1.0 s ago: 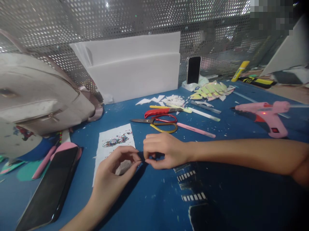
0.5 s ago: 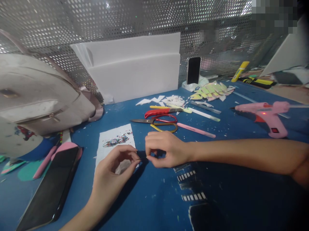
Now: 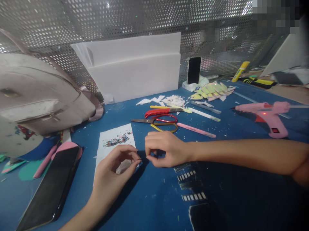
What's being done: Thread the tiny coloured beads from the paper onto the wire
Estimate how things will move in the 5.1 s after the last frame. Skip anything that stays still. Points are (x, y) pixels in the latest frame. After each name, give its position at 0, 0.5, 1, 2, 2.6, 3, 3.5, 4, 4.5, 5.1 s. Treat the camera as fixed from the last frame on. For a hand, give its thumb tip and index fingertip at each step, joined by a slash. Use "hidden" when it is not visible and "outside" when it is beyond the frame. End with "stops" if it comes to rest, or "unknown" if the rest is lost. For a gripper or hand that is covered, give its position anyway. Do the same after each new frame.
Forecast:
right hand: (149, 157)/(154, 158) (150, 157)/(153, 158) (149, 158)/(153, 159) (149, 157)/(152, 159) (150, 156)/(153, 158) (149, 156)/(153, 157) (149, 157)/(153, 158) (149, 156)/(153, 157) (149, 157)/(152, 159) (147, 160)/(147, 160)

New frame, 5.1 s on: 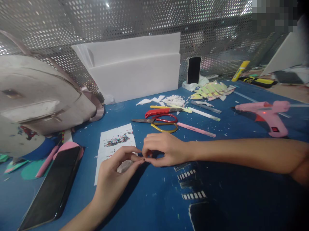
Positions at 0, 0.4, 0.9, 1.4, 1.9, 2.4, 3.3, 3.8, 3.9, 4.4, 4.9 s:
thin beading wire: (144, 159) (144, 159) (143, 157) (144, 158) (146, 144) (144, 158) (143, 155) (144, 156) (144, 156) (144, 156) (144, 161)
left hand: (140, 161)/(139, 154) (140, 160)/(138, 149) (137, 158)/(135, 151) (139, 159)/(136, 152) (144, 199)/(158, 194) (138, 165)/(139, 161) (137, 161)/(132, 150) (137, 162)/(131, 150) (137, 162)/(131, 151) (137, 162)/(132, 150) (138, 162)/(136, 150)
right hand: (147, 160)/(148, 159) (148, 158)/(147, 159) (153, 149)/(143, 152) (147, 156)/(146, 157) (150, 143)/(149, 143) (149, 147)/(144, 146) (147, 152)/(148, 152) (147, 155)/(149, 154) (147, 154)/(149, 154) (147, 155)/(149, 155) (146, 160)/(145, 159)

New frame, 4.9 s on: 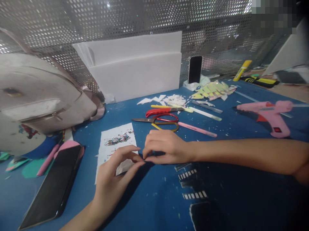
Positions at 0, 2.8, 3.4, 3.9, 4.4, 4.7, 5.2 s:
thin beading wire: (144, 160) (143, 154) (144, 151) (144, 152) (143, 152) (143, 153) (145, 160)
right hand: (147, 160)/(146, 158) (147, 153)/(147, 154) (148, 149)/(150, 151) (149, 150)/(150, 151) (148, 151)/(149, 152) (148, 152)/(149, 153) (148, 159)/(146, 160)

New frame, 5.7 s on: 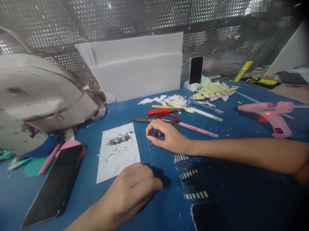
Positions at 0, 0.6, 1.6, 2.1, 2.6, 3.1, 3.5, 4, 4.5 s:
thin beading wire: (150, 142) (145, 157) (144, 151) stops
left hand: (153, 185)/(162, 191) (142, 160)/(141, 159) (114, 138)/(116, 138) (117, 142)/(118, 143) (114, 141)/(117, 142) (117, 142)/(119, 140) (119, 143)/(121, 142) (119, 144)/(120, 145) (118, 142)/(117, 143)
right hand: (150, 137)/(149, 138) (147, 157)/(146, 156) (147, 150)/(147, 152) stops

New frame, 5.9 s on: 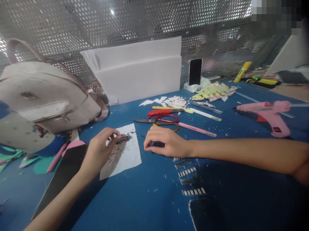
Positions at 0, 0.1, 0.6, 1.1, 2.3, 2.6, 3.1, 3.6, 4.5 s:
left hand: (119, 137)/(120, 139) (120, 136)/(120, 138) (137, 151)/(136, 153) (142, 156)/(138, 155) (142, 154)/(136, 153) stops

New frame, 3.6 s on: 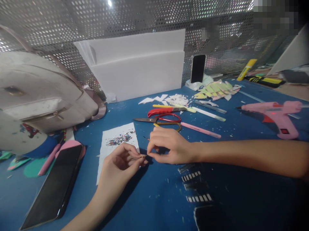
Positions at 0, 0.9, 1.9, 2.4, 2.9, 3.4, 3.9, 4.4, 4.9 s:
thin beading wire: (147, 155) (147, 157) (147, 156) (148, 157) (146, 158) (147, 161) (146, 153) (148, 143) (146, 157)
left hand: (144, 157)/(137, 156) (144, 158)/(137, 157) (144, 159)/(139, 157) (144, 161)/(143, 158) (143, 159)/(143, 159) (145, 162)/(142, 158) (146, 164)/(143, 166) (145, 159)/(147, 155) (144, 159)/(146, 163)
right hand: (151, 154)/(151, 155) (150, 155)/(152, 156) (151, 155)/(152, 156) (151, 156)/(151, 156) (151, 156)/(150, 158) (150, 162)/(148, 163) (150, 150)/(149, 152) (150, 138)/(149, 139) (150, 156)/(148, 156)

